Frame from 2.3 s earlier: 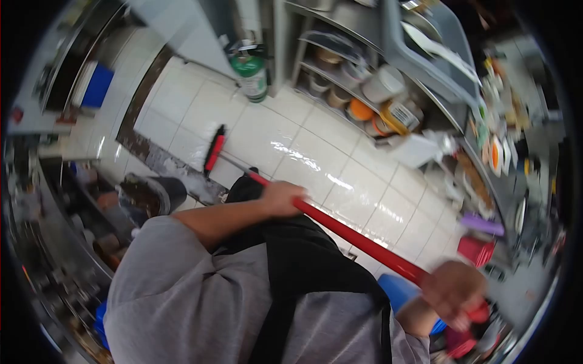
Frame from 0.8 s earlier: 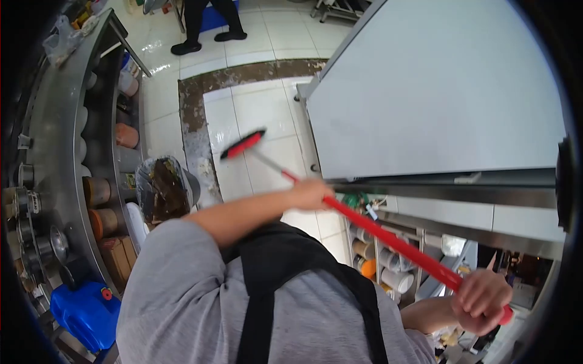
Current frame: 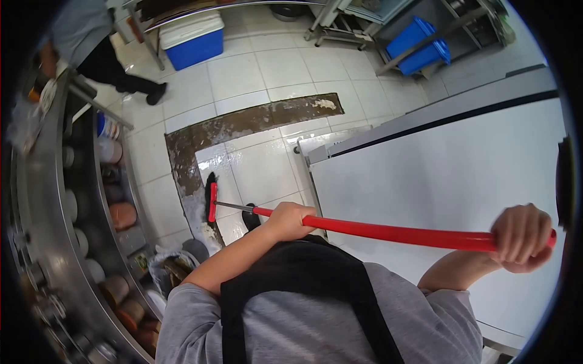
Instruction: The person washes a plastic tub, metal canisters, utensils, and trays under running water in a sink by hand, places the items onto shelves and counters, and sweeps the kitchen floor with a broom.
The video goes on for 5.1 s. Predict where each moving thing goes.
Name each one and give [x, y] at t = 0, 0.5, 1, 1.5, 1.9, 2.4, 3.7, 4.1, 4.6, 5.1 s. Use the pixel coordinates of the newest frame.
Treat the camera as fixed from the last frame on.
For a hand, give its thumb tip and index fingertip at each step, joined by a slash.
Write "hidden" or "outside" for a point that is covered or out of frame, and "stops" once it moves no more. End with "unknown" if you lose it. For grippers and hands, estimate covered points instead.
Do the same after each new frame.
red-handled broom: [317, 222] [326, 40] outside [298, 8] [293, 12] [315, 32] [324, 20] [316, 35] [320, 33] [330, 22]
large steel bowl: [288, 11] [288, 11] [288, 11] [288, 11] [288, 11] [288, 11] [288, 11] [288, 11] [313, 6] [320, 4]
left hand: [318, 224]/[308, 221] [306, 83]/[304, 77] [310, 21]/[295, 19] [291, 20]/[290, 18] [284, 20]/[281, 19] [308, 39]/[311, 40] [315, 27]/[315, 25] [309, 37]/[312, 38] [310, 42]/[308, 38] [317, 39]/[312, 32]
right hand: [543, 255]/[532, 258] [513, 83]/[488, 83] outside [353, 25]/[348, 24] [318, 26]/[317, 25] [401, 37]/[393, 42] [356, 61]/[349, 59] [337, 89]/[332, 83] [349, 70]/[342, 67] [380, 49]/[374, 50]

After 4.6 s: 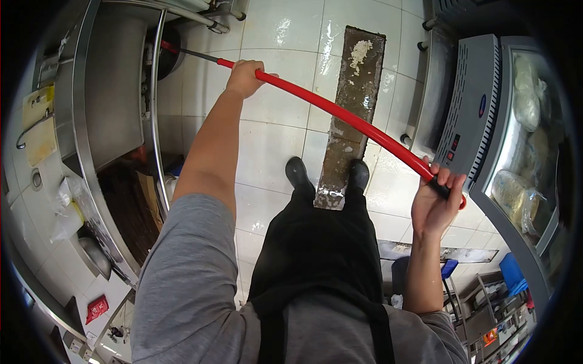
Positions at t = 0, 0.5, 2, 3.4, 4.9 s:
red-handled broom: [273, 80] [283, 106] [489, 82] [440, 17] [449, 288]
large steel bowl: [168, 53] [165, 60] [187, 105] [172, 118] [112, 272]
left hand: [272, 77]/[258, 77] [293, 97]/[266, 101] [375, 119]/[345, 73] [193, 106]/[187, 105] [293, 311]/[223, 296]
right hand: [469, 178]/[452, 188] [544, 273]/[529, 280] unknown

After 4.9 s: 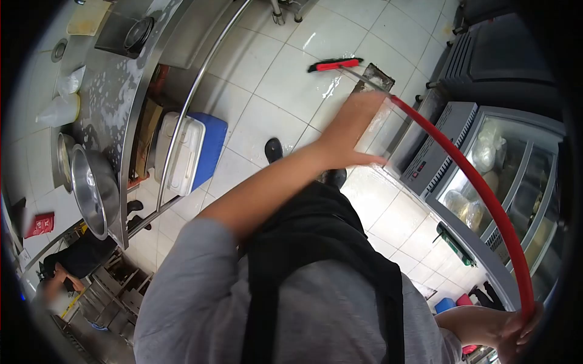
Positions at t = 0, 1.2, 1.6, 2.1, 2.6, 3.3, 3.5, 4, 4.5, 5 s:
red-handled broom: [428, 127] [340, 71] [301, 39] [324, 52] [312, 95] [344, 68] [320, 46] [430, 169] [480, 103] [450, 46]
left hand: [363, 150]/[365, 105] [325, 68]/[320, 70] [289, 38]/[281, 37] [317, 56]/[308, 54] [294, 98]/[289, 100] [332, 62]/[328, 62] [307, 45]/[307, 43] [419, 160]/[405, 159] [450, 99]/[440, 95] [445, 61]/[438, 52]

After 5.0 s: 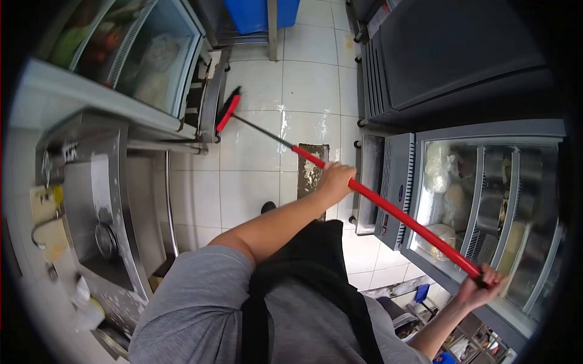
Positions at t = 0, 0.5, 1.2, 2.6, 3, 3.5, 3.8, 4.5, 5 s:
red-handled broom: [355, 186] [289, 171] [243, 112] [325, 227] [320, 166] [285, 162] [266, 160] [281, 122] [282, 166]
left hand: [358, 186]/[347, 181] [307, 180]/[308, 177] [254, 123]/[257, 121] [320, 216]/[322, 210] [316, 170]/[317, 166] [282, 154]/[281, 154] [267, 151]/[265, 150] [281, 119]/[280, 118] [271, 166]/[284, 153]
right hand: [505, 277]/[492, 283] [410, 222]/[405, 225] [328, 151]/[323, 152] [424, 349]/[416, 357] [433, 289]/[424, 302] [343, 290]/[336, 289] [311, 297]/[313, 299] [321, 239]/[325, 226] [309, 266]/[316, 264]

